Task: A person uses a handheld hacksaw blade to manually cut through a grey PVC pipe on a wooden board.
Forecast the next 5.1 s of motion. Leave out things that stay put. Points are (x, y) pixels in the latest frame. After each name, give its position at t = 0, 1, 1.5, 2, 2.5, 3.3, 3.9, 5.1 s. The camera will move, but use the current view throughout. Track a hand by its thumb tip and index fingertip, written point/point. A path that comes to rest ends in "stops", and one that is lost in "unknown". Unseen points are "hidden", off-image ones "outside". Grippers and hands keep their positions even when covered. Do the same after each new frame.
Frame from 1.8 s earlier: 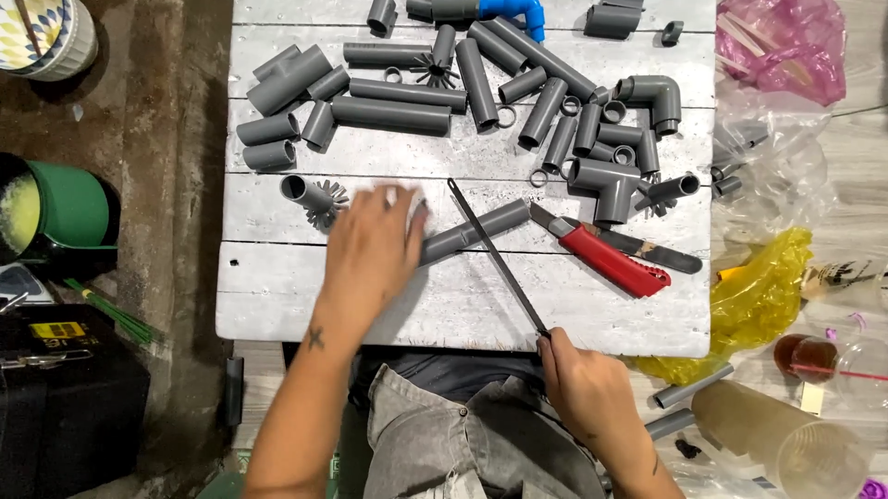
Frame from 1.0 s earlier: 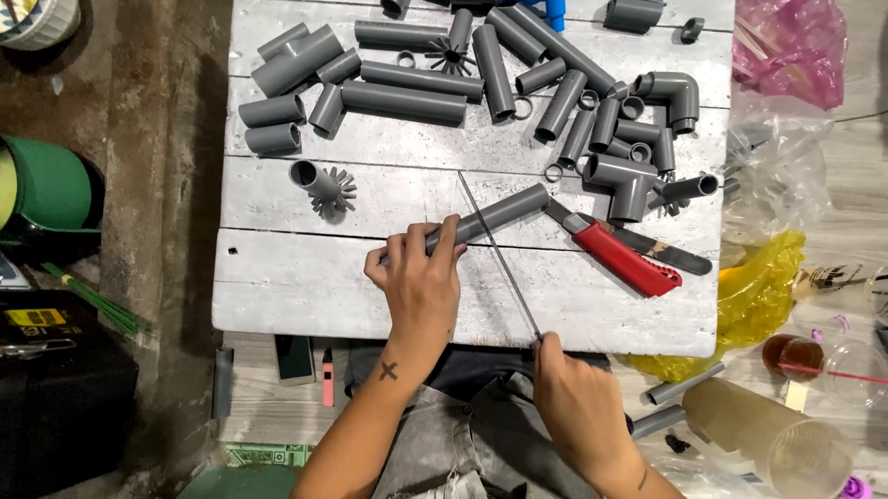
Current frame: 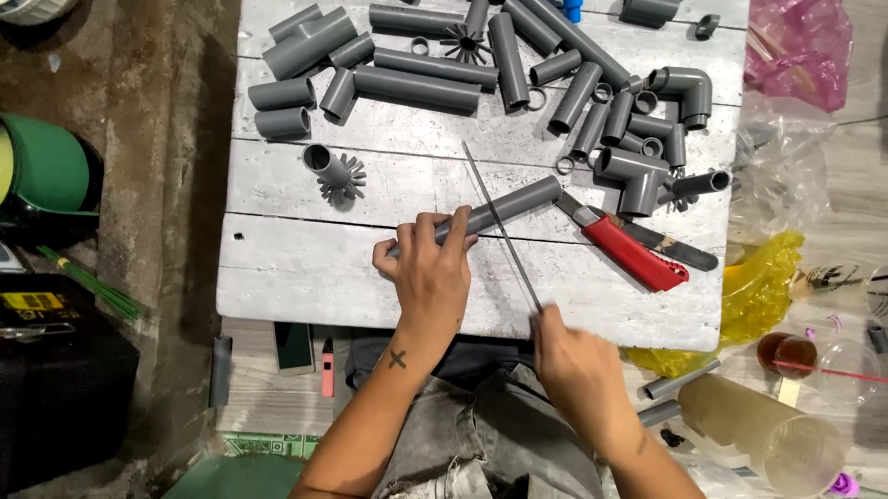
hacksaw blade: (504, 231) (485, 203) (472, 188) (468, 175) (468, 176) (498, 243) (492, 200) (434, 118)
grey PVC pipe: (470, 222) (478, 222) (470, 217) (470, 218) (471, 219) (465, 215) (460, 171) (427, 118)
left hand: (471, 236)/(465, 215) (471, 235)/(464, 214) (467, 233)/(458, 212) (467, 234)/(460, 213) (456, 234)/(466, 210) (459, 235)/(457, 206) (444, 193)/(426, 194) (426, 160)/(408, 151)
right hand: (533, 327)/(541, 322) (524, 310)/(527, 299) (519, 287)/(518, 283) (514, 280)/(512, 271) (522, 286)/(516, 278) (538, 334)/(548, 340) (550, 305)/(551, 299) (544, 227)/(535, 217)

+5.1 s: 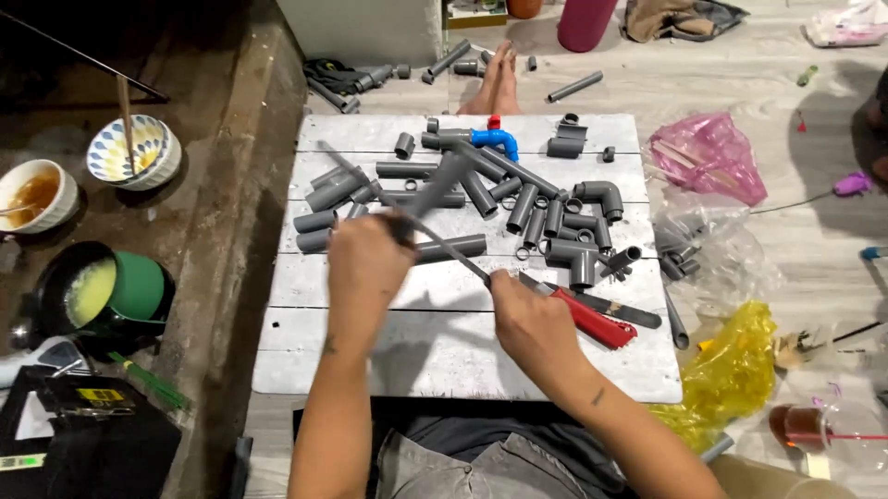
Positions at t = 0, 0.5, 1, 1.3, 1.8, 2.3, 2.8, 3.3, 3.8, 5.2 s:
hacksaw blade: (412, 219) (399, 234) (388, 218) (381, 243) (362, 237) (367, 244) (377, 276) (368, 276) (380, 294) (410, 365)
grey PVC pipe: (407, 219) (382, 225) (436, 246) (399, 246) (447, 267) (414, 256) (396, 278) (440, 280) (426, 292) (453, 317)
left hand: (408, 247)/(396, 242) (410, 247)/(400, 259) (408, 247)/(404, 259) (424, 259)/(420, 274) (431, 271)/(431, 281) (416, 264)/(420, 263) (439, 300)/(436, 298) (467, 309)/(455, 324) (467, 298)/(452, 315) (493, 342)/(466, 357)
right hand: (500, 289)/(493, 282) (509, 289)/(498, 289) (505, 276)/(493, 281) (499, 273)/(486, 282) (505, 273)/(489, 276) (505, 275)/(499, 288) (496, 279)/(487, 285) (504, 267)/(497, 272) (511, 263)/(500, 274) (495, 288)/(502, 294)

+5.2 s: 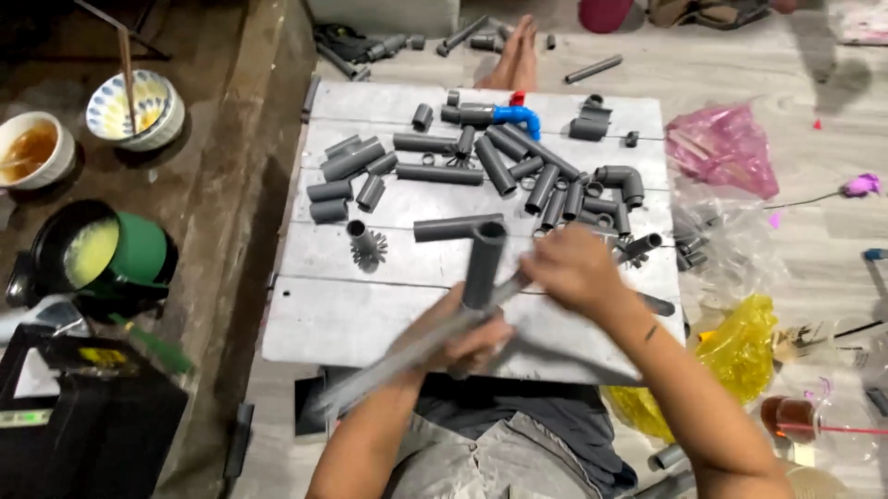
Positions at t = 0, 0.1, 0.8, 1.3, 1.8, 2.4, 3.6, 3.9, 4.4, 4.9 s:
hacksaw blade: (427, 342) (414, 346) (437, 278) (467, 210) (434, 194) (425, 208) (424, 268) (451, 251) (423, 264) (416, 251)
grey PVC pipe: (477, 295) (479, 296) (477, 285) (464, 236) (466, 237) (451, 229) (452, 267) (422, 261) (472, 267) (478, 272)
left hand: (516, 322)/(490, 336) (512, 321)/(491, 330) (515, 309)/(488, 320) (484, 235)/(465, 265) (469, 247)/(457, 270) (469, 247)/(456, 273) (478, 273)/(473, 294) (471, 274)/(462, 265) (479, 272)/(471, 278) (494, 283)/(478, 299)
right hand: (517, 269)/(522, 276) (523, 258)/(528, 266) (536, 249)/(540, 262) (551, 262)/(542, 261) (526, 251)/(521, 258) (539, 235)/(535, 250) (541, 233)/(536, 243) (534, 245)/(533, 253) (553, 243)/(544, 251) (543, 249)/(534, 260)

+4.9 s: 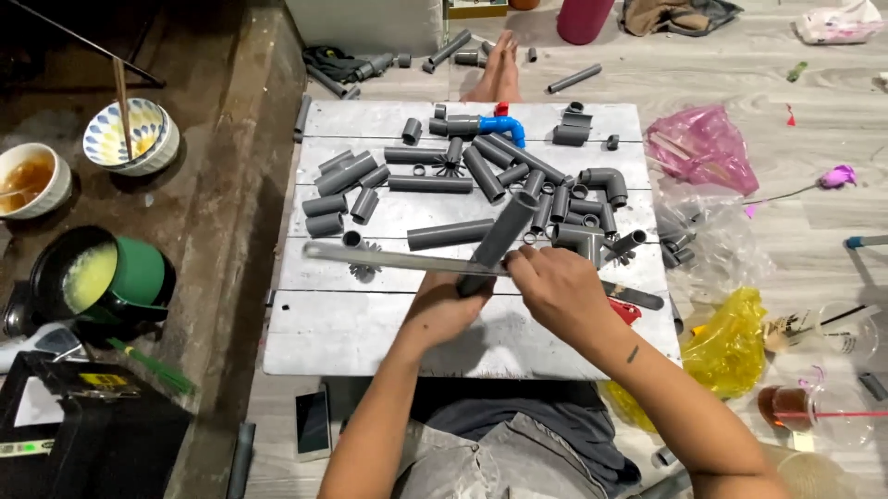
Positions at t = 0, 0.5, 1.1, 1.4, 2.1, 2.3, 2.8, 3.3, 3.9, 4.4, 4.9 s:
hacksaw blade: (412, 261) (451, 263) (455, 277) (422, 249) (500, 227) (511, 230) (496, 286) (503, 119) stops
grey PVC pipe: (473, 279) (444, 275) (450, 283) (461, 289) (430, 287) (430, 283) (442, 280) (438, 114) stops
left hand: (489, 288)/(475, 305) (482, 285)/(468, 295) (482, 287)/(473, 300) (479, 278)/(472, 296) (455, 284)/(437, 313) (457, 279)/(442, 308) (454, 286)/(446, 271) (327, 318)/(325, 309) (314, 257)/(312, 251) (328, 172)/(327, 169) (332, 126)/(321, 112)
right hand: (535, 252)/(526, 264) (536, 259)/(526, 268) (533, 260)/(526, 273) (542, 249)/(536, 259) (570, 269)/(570, 266) (569, 276)/(570, 266) (556, 339)/(555, 307) (657, 337)/(665, 311) (656, 271)/(660, 248) (640, 200)/(640, 177) (619, 146)/(623, 118)

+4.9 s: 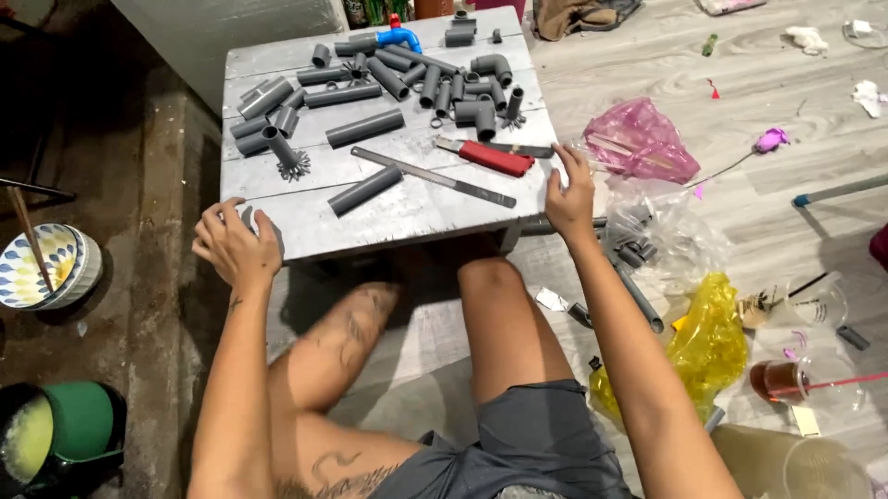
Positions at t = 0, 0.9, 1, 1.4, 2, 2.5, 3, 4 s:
left hand: (257, 218)/(242, 206) (264, 209)/(241, 197) (267, 208)/(242, 197) (228, 220)/(220, 213) (234, 286)/(219, 277) unknown
right hand: (555, 172)/(552, 145) (538, 175)/(548, 133) (538, 174)/(550, 131) (541, 169)/(553, 132) (565, 205)/(587, 167) (585, 232)/(602, 192) (443, 331)/(433, 310) (428, 304)/(407, 260)

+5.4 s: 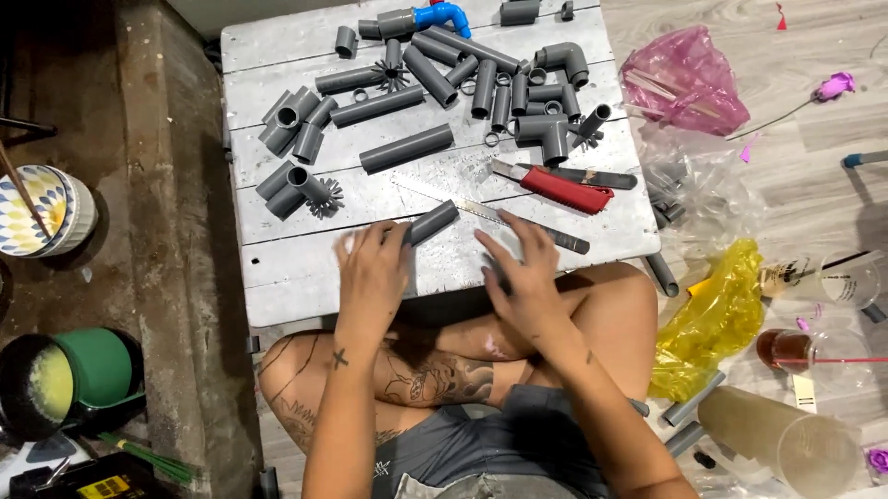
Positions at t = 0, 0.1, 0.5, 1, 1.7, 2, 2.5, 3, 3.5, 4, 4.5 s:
grey PVC pipe: (422, 229) (433, 231) (545, 198) (593, 211) (562, 219) (517, 223) (488, 147) stops
left hand: (404, 247)/(409, 228) (415, 253)/(425, 231) (527, 286)/(517, 248) (536, 291)/(501, 240) (194, 315)/(176, 302) (195, 325)/(186, 314) (189, 310)/(160, 271) (172, 352)/(113, 310) (113, 370)/(84, 295) (210, 320)/(146, 281) (192, 298)/(152, 250)
right hand: (485, 265)/(476, 230) (472, 257)/(458, 222) (547, 218)/(556, 194) (591, 228)/(604, 209) (568, 237)/(576, 216) (533, 235)/(534, 208) (335, 285)/(320, 255) (162, 268)/(121, 282) (172, 263)/(140, 243) (190, 262)/(132, 245) (234, 311)/(181, 280)

